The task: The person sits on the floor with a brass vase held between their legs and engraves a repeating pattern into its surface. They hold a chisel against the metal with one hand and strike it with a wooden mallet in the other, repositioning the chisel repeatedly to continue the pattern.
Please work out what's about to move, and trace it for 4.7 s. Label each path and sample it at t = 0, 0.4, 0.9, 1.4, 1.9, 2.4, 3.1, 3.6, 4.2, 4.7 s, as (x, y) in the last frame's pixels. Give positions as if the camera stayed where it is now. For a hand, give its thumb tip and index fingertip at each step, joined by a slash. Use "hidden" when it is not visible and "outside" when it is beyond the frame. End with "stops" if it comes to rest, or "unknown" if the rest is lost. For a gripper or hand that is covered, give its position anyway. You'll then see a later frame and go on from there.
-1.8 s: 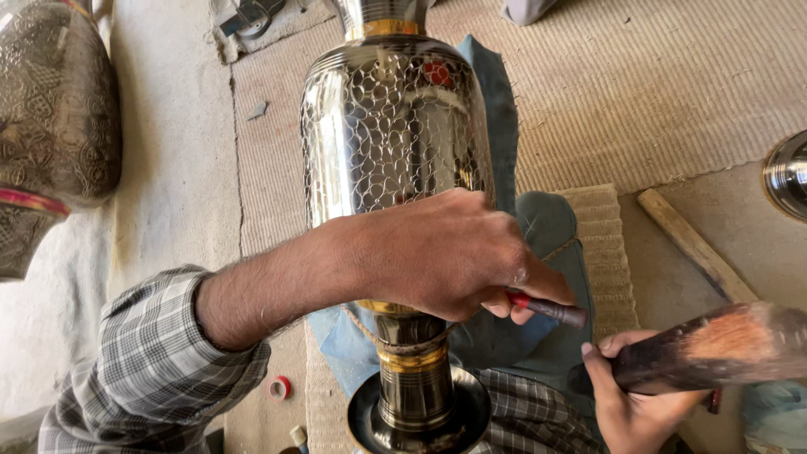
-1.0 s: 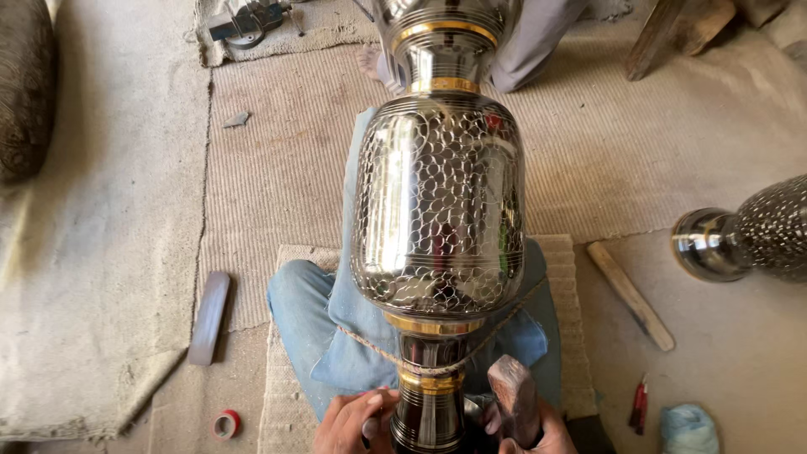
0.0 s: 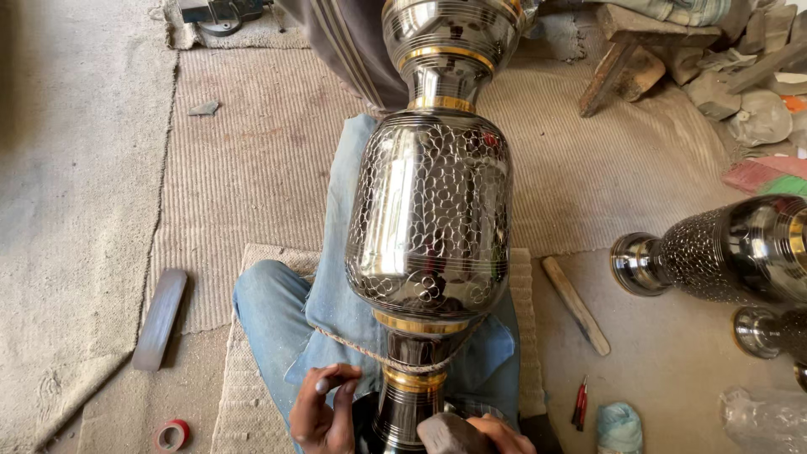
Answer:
small chisel with red band: (325, 383) (342, 378) (339, 331) (389, 254) (422, 312) (417, 320) (393, 277) (346, 266) (354, 264) (361, 263)
dark wooden mallet stick: (454, 435) (457, 431) (542, 406) (606, 352) (708, 364) (653, 348) (601, 253) (477, 220) (430, 237) (540, 189)
left hand: (349, 381)/(338, 363) (357, 378)/(350, 362) (357, 344)/(344, 316) (392, 287)/(392, 231) (404, 326)/(435, 297) (403, 329)/(434, 308) (392, 293)/(389, 250) (369, 278)/(341, 246) (383, 289)/(332, 269) (373, 278)/(357, 246)
right hand: (459, 421)/(457, 398) (466, 419)/(459, 403) (519, 399)/(550, 355) (503, 365)/(535, 333) (610, 366)/(623, 362) (664, 339)/(680, 323) (637, 283)/(628, 243) (543, 229)/(488, 182) (512, 223)/(427, 197) (591, 212)/(556, 166)

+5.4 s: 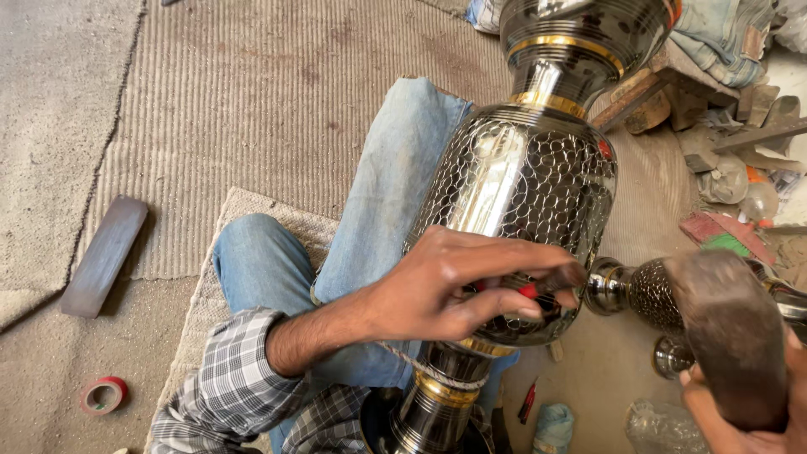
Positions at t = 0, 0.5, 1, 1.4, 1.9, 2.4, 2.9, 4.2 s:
small chisel with red band: (545, 284) (575, 353) (568, 320) (514, 288) (470, 271) (441, 271) (486, 283) (565, 306)
dark wooden mallet stick: (731, 340) (698, 421) (721, 354) (654, 290) (598, 238) (571, 222) (602, 255) (691, 359)
left hand: (525, 311)/(558, 273) (531, 350)/(611, 344) (491, 301)/(584, 294) (500, 299)/(531, 264) (486, 284)/(476, 259) (474, 286)/(434, 259) (499, 292)/(490, 275) (514, 296)/(597, 282)
right hand: (725, 364)/(740, 332) (697, 387)/(723, 398) (695, 355)/(720, 365) (706, 314)/(729, 296) (688, 278)/(659, 210) (673, 242)/(593, 186) (676, 260)/(653, 191) (697, 363)/(726, 341)

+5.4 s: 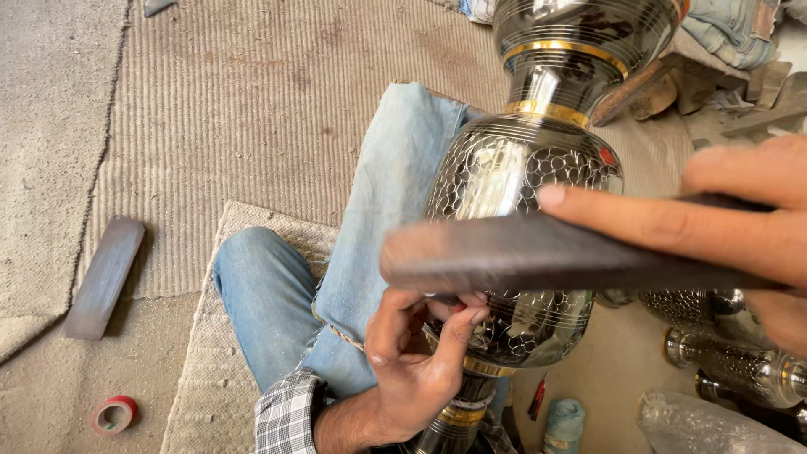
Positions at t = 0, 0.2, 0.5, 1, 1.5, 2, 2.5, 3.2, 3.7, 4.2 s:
small chisel with red band: (449, 300) (451, 306) (454, 300) (548, 300) (568, 357) (531, 282) (491, 277) (483, 309) (477, 330) (494, 348)
dark wooden mallet stick: (574, 255) (552, 258) (555, 245) (677, 335) (781, 411) (718, 336) (627, 249) (693, 331) (742, 283) (639, 307)
left hand: (473, 305)/(443, 282) (472, 310)/(440, 282) (463, 292)/(435, 252) (521, 330)/(562, 279) (521, 344)/(586, 343) (515, 314)/(555, 254) (497, 302)/(508, 242) (494, 344)/(482, 282) (498, 344)/(476, 308) (511, 351)/(510, 319)
right hand: (655, 241)/(571, 175) (652, 228)/(519, 183) (714, 248)/(572, 178) (741, 330)/(760, 278) (728, 378)/(757, 374) (724, 342)/(720, 330) (708, 267)/(666, 202) (674, 429)/(683, 354) (705, 372)/(725, 348) (705, 365)/(717, 337)

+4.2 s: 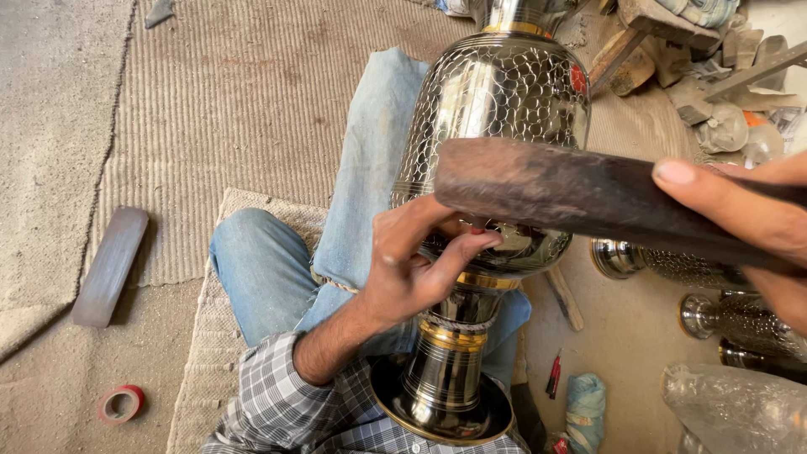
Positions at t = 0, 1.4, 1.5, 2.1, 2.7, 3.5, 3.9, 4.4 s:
small chisel with red band: (472, 230) (559, 304) (554, 305) (537, 318) (549, 299) (563, 292) (560, 271) (463, 196)
dark wooden mallet stick: (618, 202) (729, 374) (717, 381) (715, 383) (667, 325) (759, 389) (757, 353) (696, 188)
left hand: (490, 236)/(481, 191) (517, 307)/(545, 299) (521, 305)/(548, 306) (514, 303)/(582, 325) (511, 283)/(555, 288) (518, 280)/(606, 284) (511, 257)/(584, 251) (476, 218)/(461, 171)
right hand: (687, 243)/(694, 211) (663, 332)/(673, 357) (648, 330)/(661, 353) (654, 334)/(663, 351) (629, 323)/(658, 325) (702, 354)/(713, 356) (696, 325)/(719, 319) (707, 245)/(704, 207)

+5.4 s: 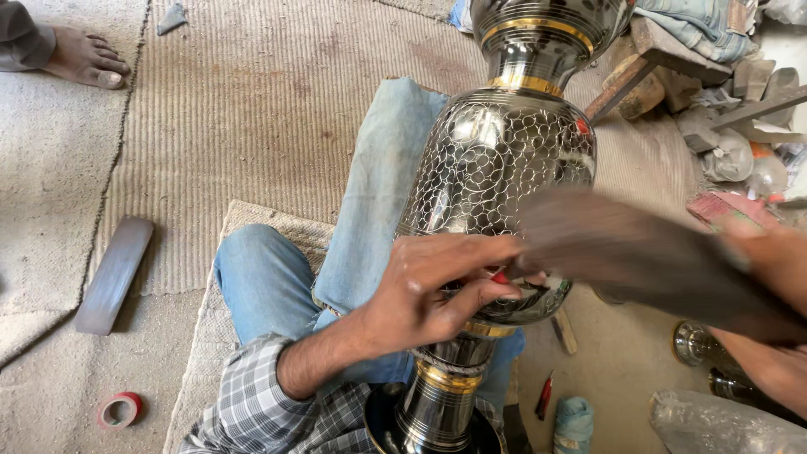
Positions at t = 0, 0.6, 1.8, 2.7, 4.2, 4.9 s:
small chisel with red band: (507, 272) (560, 328) (556, 282) (514, 228) (586, 310) (564, 256)
dark wooden mallet stick: (656, 262) (754, 397) (734, 302) (664, 239) (758, 407) (682, 314)
left hand: (502, 286)/(517, 242) (526, 327)/(577, 310) (514, 284)/(570, 257) (512, 264)/(520, 204) (532, 309)/(633, 307) (515, 266)/(582, 229)
right hand: (706, 306)/(713, 238) (691, 367)/(721, 360) (700, 330)/(714, 339) (708, 275)/(708, 222) (697, 350)/(722, 367) (702, 327)/(709, 314)

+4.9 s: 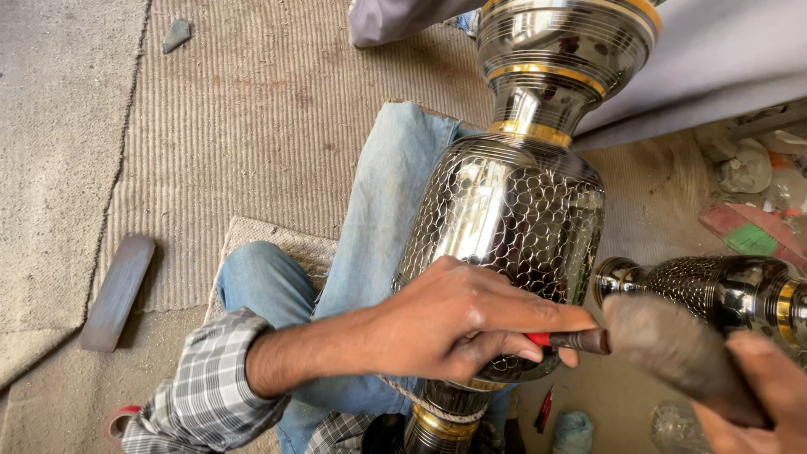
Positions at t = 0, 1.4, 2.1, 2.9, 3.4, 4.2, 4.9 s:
small chisel with red band: (564, 339) (512, 293) (470, 278) (537, 298) (545, 307) (514, 292) (518, 294)
dark wooden mallet stick: (687, 357) (669, 230) (740, 122) (687, 274) (739, 251) (739, 192) (668, 264)
left hand: (513, 338)/(584, 319) (514, 321)/(515, 267) (487, 301)/(471, 254) (530, 328)/(550, 269) (523, 326)/(568, 279) (504, 314)/(529, 259) (508, 325)/(531, 266)
right hand: (707, 373)/(715, 358) (711, 282)/(703, 221) (700, 271)/(669, 187) (710, 326)/(731, 312) (722, 346)/(745, 316) (698, 297)/(701, 231) (700, 313)/(705, 276)

